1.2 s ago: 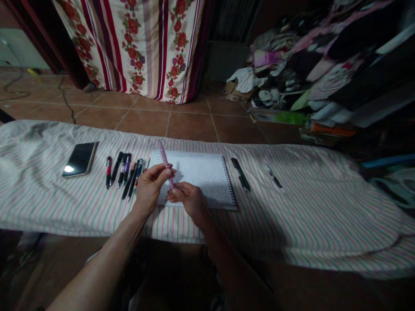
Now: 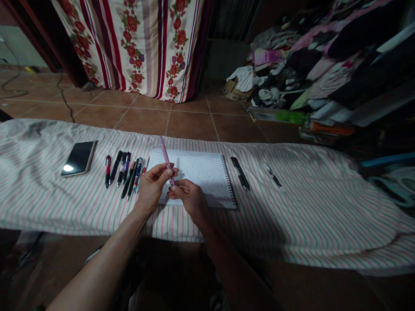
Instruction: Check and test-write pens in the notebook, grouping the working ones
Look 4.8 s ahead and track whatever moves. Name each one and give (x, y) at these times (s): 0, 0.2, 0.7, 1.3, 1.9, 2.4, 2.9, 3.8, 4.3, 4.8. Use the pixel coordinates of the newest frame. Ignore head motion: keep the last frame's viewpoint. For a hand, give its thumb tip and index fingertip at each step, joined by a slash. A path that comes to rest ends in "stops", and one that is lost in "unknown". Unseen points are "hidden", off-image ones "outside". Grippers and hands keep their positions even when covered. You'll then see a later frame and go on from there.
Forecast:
pink pen: (167, 162) (169, 162) (179, 169) (190, 178) (187, 178) (187, 179) (188, 183) (190, 185) (186, 180) (188, 182)
left hand: (174, 170)/(173, 165) (174, 171)/(175, 166) (180, 176)/(185, 173) (190, 187)/(194, 186) (189, 187)/(191, 187) (188, 187)/(190, 187) (188, 191)/(189, 192) (189, 189)/(193, 182) (187, 184)/(190, 185) unknown
right hand: (170, 187)/(172, 186) (170, 188)/(171, 186) (190, 173)/(185, 164) (193, 173)/(191, 168) (195, 169)/(188, 163) (191, 172)/(190, 167) (199, 169)/(196, 166) (194, 171)/(199, 175) (195, 170)/(192, 169) (197, 174)/(194, 171)

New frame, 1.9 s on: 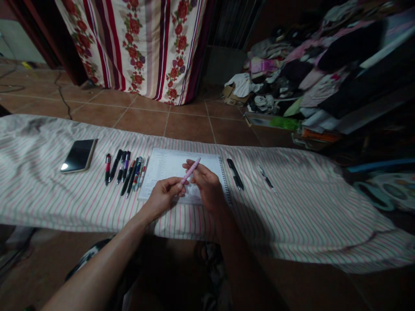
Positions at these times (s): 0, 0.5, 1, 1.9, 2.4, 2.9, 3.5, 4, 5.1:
pink pen: (186, 176) (186, 177) (187, 181) (189, 183) (185, 178) (187, 181) (185, 182) (184, 183) (184, 188)
right hand: (194, 168)/(187, 162) (190, 171)/(189, 167) (198, 168)/(195, 166) (193, 170)/(198, 174) (194, 169)/(190, 168) (196, 173)/(193, 170) (192, 174)/(196, 181) (193, 177)/(189, 176) (188, 176)/(199, 190)

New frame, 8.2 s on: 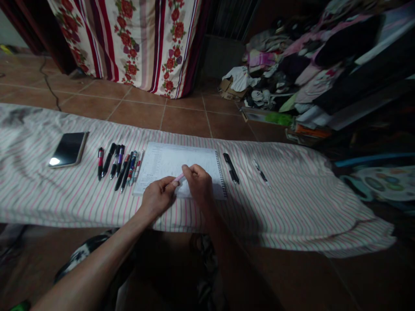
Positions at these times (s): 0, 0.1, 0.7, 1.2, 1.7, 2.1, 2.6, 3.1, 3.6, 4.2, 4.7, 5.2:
right hand: (185, 166)/(186, 176) (187, 167)/(183, 169) (183, 169)/(190, 179) (184, 172)/(182, 173) (184, 168)/(192, 181) (184, 167)/(194, 181) (188, 170)/(184, 171) (186, 169)/(192, 179) (189, 166)/(198, 180) (188, 168)/(183, 167) stops

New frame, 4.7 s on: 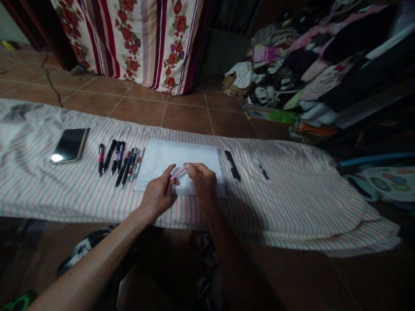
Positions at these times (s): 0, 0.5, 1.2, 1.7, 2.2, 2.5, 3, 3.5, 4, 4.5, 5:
pink pen: (179, 174) (180, 176) (179, 174) (183, 177) (175, 180) (168, 171) (171, 168) (174, 169) (185, 169) (222, 165) (206, 181)
left hand: (174, 182)/(175, 166) (181, 182)/(184, 185) (176, 182)/(178, 178) (186, 183)/(188, 186) (181, 176)/(184, 177) (171, 166)/(176, 166) (175, 169)/(177, 165) (172, 164)/(176, 162) (185, 169)/(185, 166) (189, 205)/(197, 205) (191, 218)/(201, 216)
right hand: (188, 165)/(184, 167) (188, 166)/(184, 164) (187, 165)/(183, 164) (193, 165)/(187, 165) (189, 164)/(186, 156) (187, 171)/(185, 159) (181, 174)/(176, 164) (177, 180)/(178, 164) (184, 168)/(182, 161) (225, 161)/(220, 163) (195, 175)/(192, 178)

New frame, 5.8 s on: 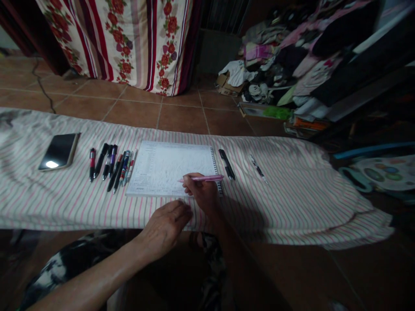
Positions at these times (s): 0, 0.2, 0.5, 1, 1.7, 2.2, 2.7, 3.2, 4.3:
pink pen: (201, 179) (202, 184) (200, 184) (185, 186) (177, 183) (180, 182) (179, 183) (182, 181) (289, 170)
left hand: (186, 223)/(195, 215) (186, 226)/(193, 215) (187, 231)/(192, 212) (189, 237)/(191, 208) (181, 236)/(185, 209) (177, 232)/(183, 209) (175, 232)/(183, 210) (174, 227)/(182, 210) (186, 228)/(197, 221)
right hand: (185, 177)/(183, 180) (184, 183)/(184, 184) (184, 185)/(185, 185) (169, 189)/(169, 191) (165, 188)/(165, 191) (166, 188)/(166, 191) (166, 188)/(166, 191) (167, 185)/(167, 188) (276, 178)/(277, 178)

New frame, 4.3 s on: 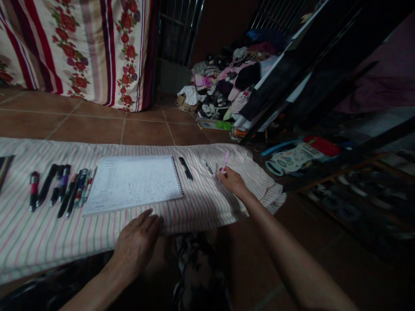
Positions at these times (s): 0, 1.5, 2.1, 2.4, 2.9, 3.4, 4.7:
white pen with black grip: (209, 168) (209, 168) (210, 170) (190, 174) (141, 200) (137, 200) (212, 162)
left hand: (151, 229)/(162, 221) (163, 226)/(170, 219) (163, 227)/(169, 220) (160, 229)/(163, 220) (132, 244)/(139, 219) (114, 249)/(128, 222) (136, 238)/(143, 222)
right hand: (218, 173)/(220, 173) (222, 171)/(225, 171) (207, 169)/(209, 171) (178, 176)/(180, 179) (120, 202)/(121, 200) (117, 203)/(117, 203) (206, 170)/(207, 168)

